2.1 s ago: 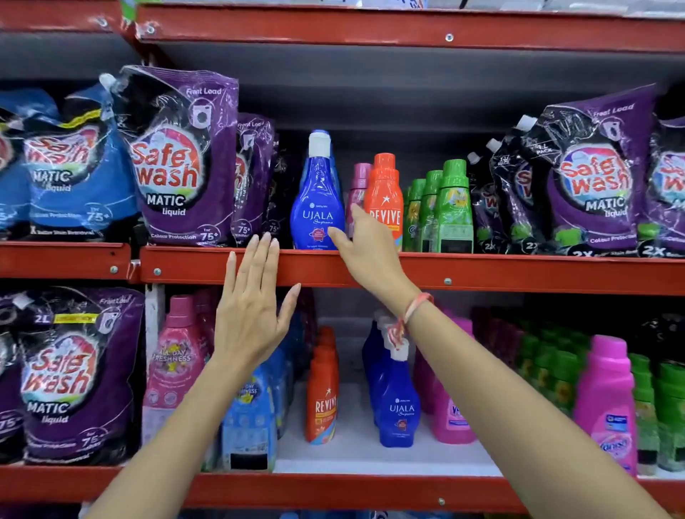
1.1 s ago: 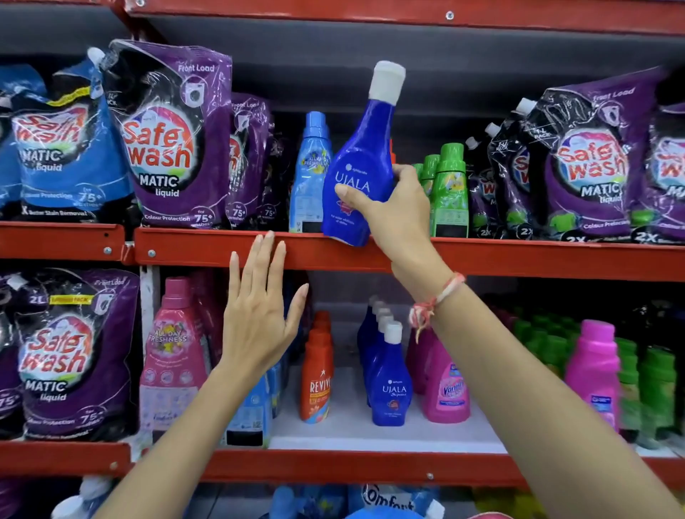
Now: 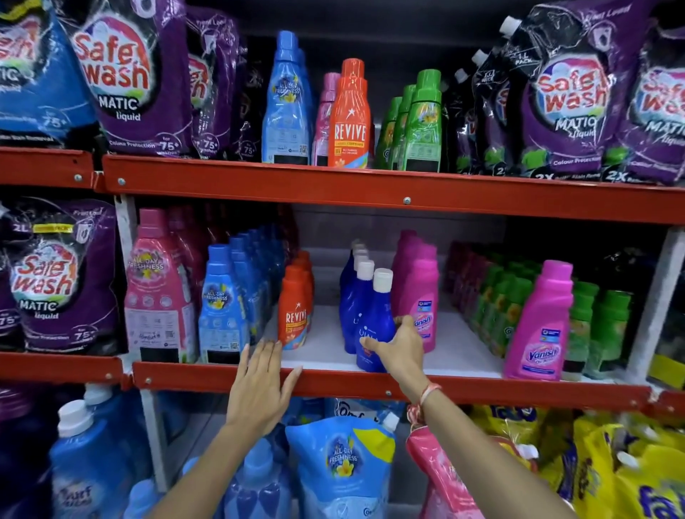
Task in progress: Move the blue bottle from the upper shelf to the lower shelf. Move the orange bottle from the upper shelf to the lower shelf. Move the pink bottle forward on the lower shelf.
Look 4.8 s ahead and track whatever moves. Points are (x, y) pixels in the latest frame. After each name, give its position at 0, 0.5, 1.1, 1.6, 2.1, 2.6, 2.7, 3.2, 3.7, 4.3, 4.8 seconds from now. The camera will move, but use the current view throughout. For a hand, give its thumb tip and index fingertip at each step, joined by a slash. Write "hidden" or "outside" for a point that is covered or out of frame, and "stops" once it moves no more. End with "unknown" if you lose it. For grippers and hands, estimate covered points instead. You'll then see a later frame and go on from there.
orange Revive bottle: (350, 117) (350, 117) (349, 118) (358, 89) (360, 190) (311, 311) (307, 319) (303, 325) stops
pink Vanish bottle: (542, 322) (542, 322) (542, 322) (542, 322) (542, 322) (542, 322) (542, 322) (542, 322) (542, 322) (541, 322) (494, 320)
left hand: (296, 366)/(273, 355) (298, 373)/(271, 360) (299, 372)/(266, 374) (299, 371)/(264, 372) (299, 388)/(263, 375) (300, 390)/(267, 370) (300, 390)/(268, 369) (299, 389)/(266, 366) (303, 379)/(266, 363) stops
right hand: (361, 341)/(389, 326) (378, 280)/(393, 288) (343, 138)/(366, 150) (339, 104)/(355, 114) (347, 213)/(359, 206) (299, 329)/(321, 313) (295, 337)/(318, 319) (290, 340)/(313, 322) (399, 335)/(398, 337) (510, 342)/(572, 343) (469, 338)/(516, 330)

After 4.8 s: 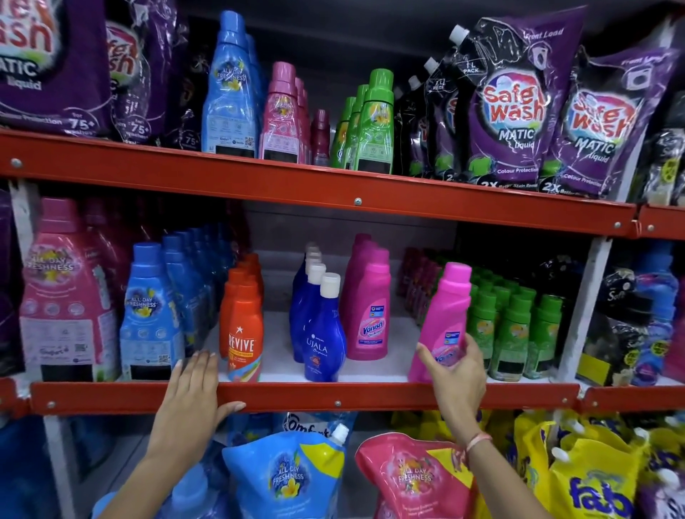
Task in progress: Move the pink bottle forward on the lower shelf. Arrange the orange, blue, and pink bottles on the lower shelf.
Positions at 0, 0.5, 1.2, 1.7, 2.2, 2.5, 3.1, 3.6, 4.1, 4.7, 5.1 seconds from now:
orange Revive bottle: (245, 334) (245, 334) (245, 334) (241, 333) (229, 336) stops
pink Vanish bottle: (443, 324) (377, 319) stops
left hand: (243, 391)/(200, 378) (242, 396)/(202, 386) (227, 351)/(216, 336) (196, 316)/(232, 334) (177, 311)/(224, 334) (179, 312)/(221, 335) (244, 323)/(269, 333) (294, 314)/(308, 340) (291, 318)/(306, 355) (328, 327)/(349, 347) (369, 321)/(375, 345)
right hand: (419, 343)/(463, 334) (356, 340)/(390, 328) (299, 333)/(290, 330) (269, 320)/(258, 349) (265, 315)/(254, 346) (261, 312)/(244, 345) (321, 336)/(305, 348) (343, 328)/(328, 356) (343, 325)/(328, 343) (427, 313)/(399, 332) (414, 324)/(390, 343)

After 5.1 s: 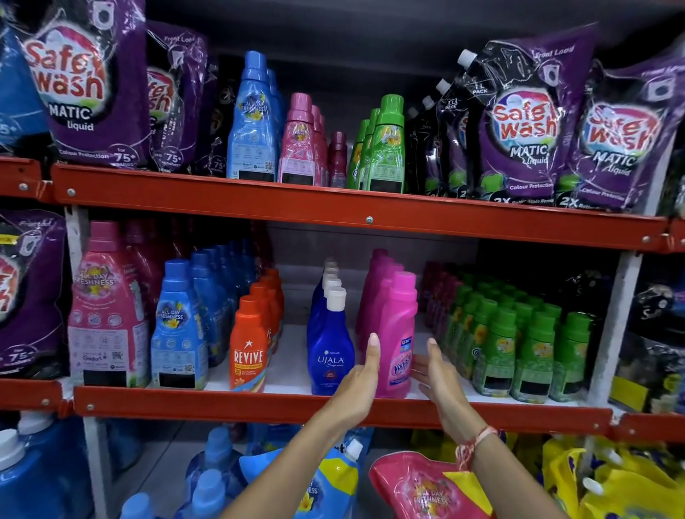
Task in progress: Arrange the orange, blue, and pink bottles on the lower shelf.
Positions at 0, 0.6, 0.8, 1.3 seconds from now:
left hand: (380, 336)/(388, 361) (372, 322)/(376, 354) (372, 321)/(377, 355) (375, 328)/(381, 360)

